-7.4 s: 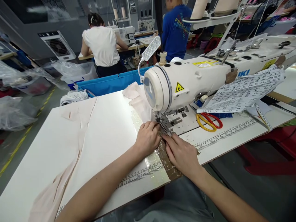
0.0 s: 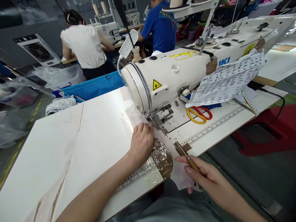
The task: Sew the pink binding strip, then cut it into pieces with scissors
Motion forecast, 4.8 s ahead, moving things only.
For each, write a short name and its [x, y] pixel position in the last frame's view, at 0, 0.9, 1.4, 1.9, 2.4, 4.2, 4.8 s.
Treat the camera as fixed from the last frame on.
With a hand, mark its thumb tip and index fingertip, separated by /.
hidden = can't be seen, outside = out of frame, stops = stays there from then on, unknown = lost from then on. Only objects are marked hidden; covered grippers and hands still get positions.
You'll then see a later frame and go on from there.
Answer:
wooden-handled awl: [190, 161] [191, 172] [192, 174] [198, 179] [199, 179] [159, 170] [160, 133]
pale pink fabric piece with binding: [167, 146] [164, 145] [165, 148] [165, 143] [169, 146] [159, 146] [159, 147]
left hand: [149, 134]/[152, 127] [150, 132]/[151, 123] [155, 137]/[155, 128] [155, 137]/[154, 127] [155, 135]/[153, 126] [146, 126]/[148, 127] [148, 123]/[148, 126]
right hand: [184, 166]/[174, 160] [189, 172]/[178, 167] [188, 174]/[177, 171] [204, 180]/[190, 168] [201, 179]/[190, 175] [170, 170]/[159, 165] [167, 138]/[160, 133]

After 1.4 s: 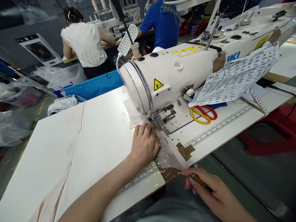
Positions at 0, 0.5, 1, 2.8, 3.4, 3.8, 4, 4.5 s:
wooden-handled awl: [195, 178] [202, 183] [202, 182] [160, 174] [162, 135] [163, 129] [160, 131] [159, 129]
pale pink fabric piece with binding: [166, 150] [167, 145] [171, 147] [161, 148] [160, 149] [161, 143] stops
left hand: [156, 138]/[156, 128] [156, 138]/[156, 128] [156, 136]/[155, 126] [147, 127]/[149, 127] [149, 124]/[149, 127] stops
right hand: [191, 178]/[179, 174] [209, 185]/[193, 171] [204, 183]/[193, 178] [172, 174]/[161, 169] [169, 140]/[161, 134] [169, 136]/[162, 132] [167, 138]/[161, 135] [166, 138]/[161, 134]

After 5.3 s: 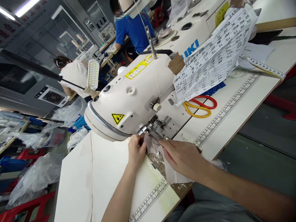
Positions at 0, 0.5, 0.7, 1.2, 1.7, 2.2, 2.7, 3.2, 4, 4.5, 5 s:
wooden-handled awl: [158, 141] [180, 166] [217, 207] [230, 199] [217, 174] [210, 178] [195, 165] [185, 160] [172, 158] [178, 154] [172, 155]
pale pink fabric piece with binding: [162, 155] [171, 155] [181, 169] [186, 168] [186, 167] [185, 168] [179, 166] [174, 168] [169, 179] [172, 170] [167, 169]
left hand: [146, 137]/[145, 140] [145, 143]/[152, 141] [147, 146]/[154, 141] [153, 150]/[156, 139] [150, 150]/[154, 138] [151, 150]/[156, 137] [148, 146]/[156, 140] [147, 147]/[155, 140] [150, 148]/[154, 140] [149, 149]/[154, 141] [149, 147]/[151, 137]
right hand: [166, 147]/[159, 143] [188, 167]/[178, 167] [222, 203]/[205, 204] [225, 205]/[210, 195] [211, 185]/[202, 183] [202, 182]/[196, 178] [192, 170]/[185, 167] [182, 164]/[181, 167] [169, 168]/[166, 163] [175, 160]/[170, 156] [170, 158]/[165, 156]

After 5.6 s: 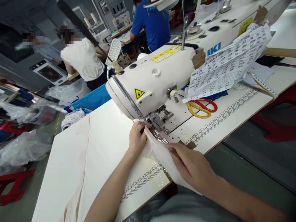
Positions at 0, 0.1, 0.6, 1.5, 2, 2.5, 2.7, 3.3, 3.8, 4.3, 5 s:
wooden-handled awl: [169, 148] [171, 140] [163, 133] [160, 133] [160, 132] [166, 139] [180, 162] [186, 160] [180, 153] [174, 150] [167, 146]
pale pink fabric piece with binding: [162, 155] [159, 150] [158, 148] [157, 149] [156, 147] [159, 151] [167, 158] [169, 157] [169, 156] [168, 154] [165, 147]
left hand: [149, 125]/[150, 128] [149, 126]/[150, 129] [148, 125]/[150, 128] [149, 127]/[149, 127] [148, 126]/[147, 128] [146, 132]/[155, 129] [149, 135]/[157, 131] [153, 139]/[157, 129] [155, 140]/[157, 128] [158, 143]/[159, 130] [157, 143]/[159, 130]
right hand: [173, 152]/[164, 147] [172, 143]/[167, 136] [167, 136]/[162, 132] [165, 138]/[161, 132] [166, 138]/[162, 133] [172, 143]/[167, 138] [190, 162]/[180, 161] [194, 162]/[182, 157] [189, 155]/[178, 151] [184, 152]/[173, 148] [176, 149]/[169, 147]

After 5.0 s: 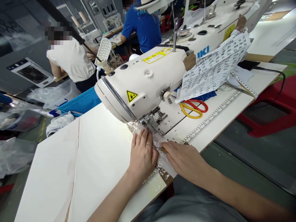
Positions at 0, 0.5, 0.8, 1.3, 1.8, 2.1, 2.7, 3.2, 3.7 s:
wooden-handled awl: [162, 149] [160, 147] [162, 150] [165, 151] [180, 142] [182, 142] [182, 142] [181, 142] [170, 152]
pale pink fabric piece with binding: [160, 149] [153, 147] [156, 147] [158, 149] [159, 147] [157, 142] [152, 136] [142, 132] [130, 124]
left hand: [152, 146]/[154, 133] [141, 140]/[146, 130] [149, 142]/[150, 132] [150, 145]/[153, 135] [152, 145]/[153, 134] [156, 146]/[154, 135] [156, 146]/[154, 135] [156, 146]/[153, 134] [151, 140]/[148, 130]
right hand: [171, 151]/[164, 149] [167, 150]/[160, 147] [169, 153]/[161, 149] [171, 154]/[163, 151] [180, 144]/[175, 144] [180, 144]/[176, 144] [180, 144]/[175, 144] [180, 145]/[175, 136] [166, 152]/[159, 150]

